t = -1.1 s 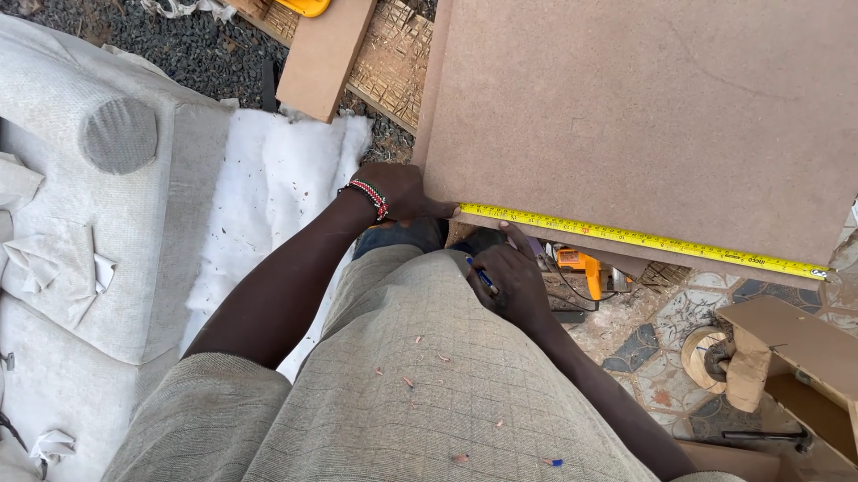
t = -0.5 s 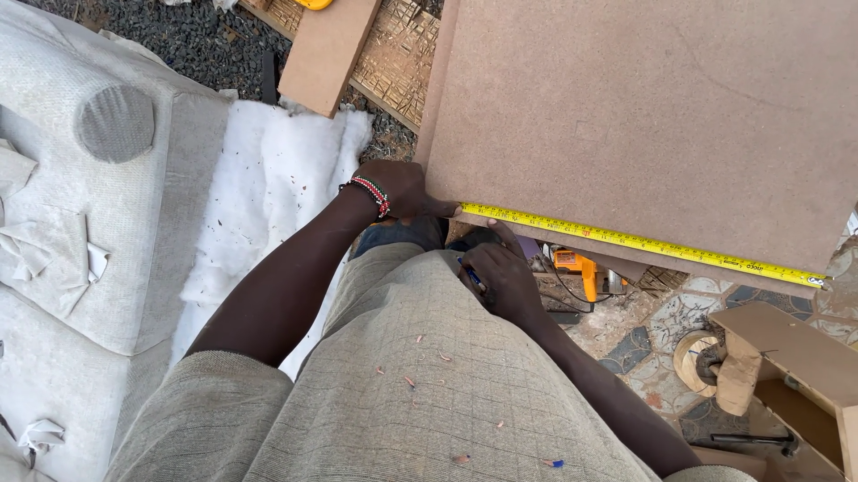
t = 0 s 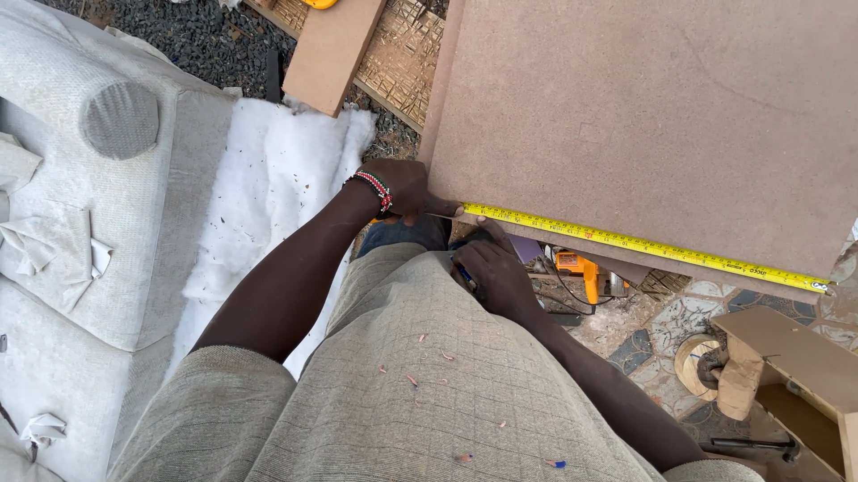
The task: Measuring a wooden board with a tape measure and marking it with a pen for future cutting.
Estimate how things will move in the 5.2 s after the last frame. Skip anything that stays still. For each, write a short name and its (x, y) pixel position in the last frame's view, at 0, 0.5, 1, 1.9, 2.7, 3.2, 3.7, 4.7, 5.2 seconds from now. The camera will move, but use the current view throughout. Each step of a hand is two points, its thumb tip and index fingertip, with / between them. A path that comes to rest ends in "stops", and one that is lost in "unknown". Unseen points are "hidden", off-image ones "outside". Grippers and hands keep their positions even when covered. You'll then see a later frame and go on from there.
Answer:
yellow tape measure with orange case: (617, 240) (617, 241) (615, 243) (608, 241) (601, 240) (605, 241) (610, 245) (642, 245) (623, 236)
blue pencil: (464, 274) (455, 274) (454, 277) (476, 287) outside (845, 305) (838, 313) (595, 267) (554, 248)
left hand: (466, 217)/(407, 227) (457, 221)/(411, 231) (447, 225)/(408, 229) (440, 220)/(409, 232) (445, 219)/(407, 233) (448, 219)/(407, 231) (445, 221)/(406, 233) (444, 224)/(412, 235) (451, 229)/(417, 240)
right hand: (450, 263)/(459, 264) (440, 262)/(453, 262) (443, 264)/(452, 264) (459, 288)/(464, 271) (849, 311)/outside (825, 278)/(832, 285) (832, 282)/(824, 287) (559, 244)/(570, 229) (531, 236)/(534, 229)

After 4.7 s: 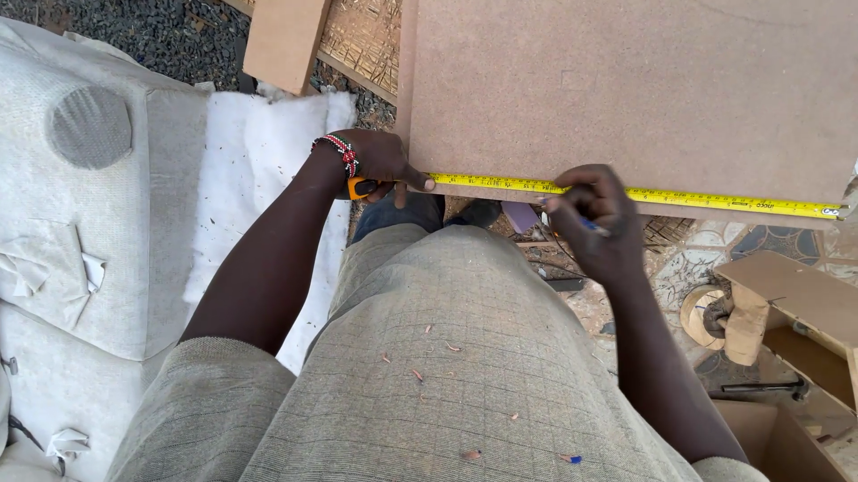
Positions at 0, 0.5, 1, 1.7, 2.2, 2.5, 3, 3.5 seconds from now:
yellow tape measure with orange case: (635, 194) (615, 187) (612, 187) (614, 187) (611, 189) (609, 190) (613, 191) (615, 194)
blue pencil: (587, 222) (544, 207) (545, 208) (546, 206) (546, 207) (544, 207) (547, 206) (550, 216)
right hand: (548, 202)/(558, 185) (519, 198)/(522, 190) (520, 199)/(520, 194) (519, 200)/(519, 196) (520, 204)/(520, 200) (520, 207)/(519, 202) (523, 201)/(520, 197) (522, 215)/(520, 211)

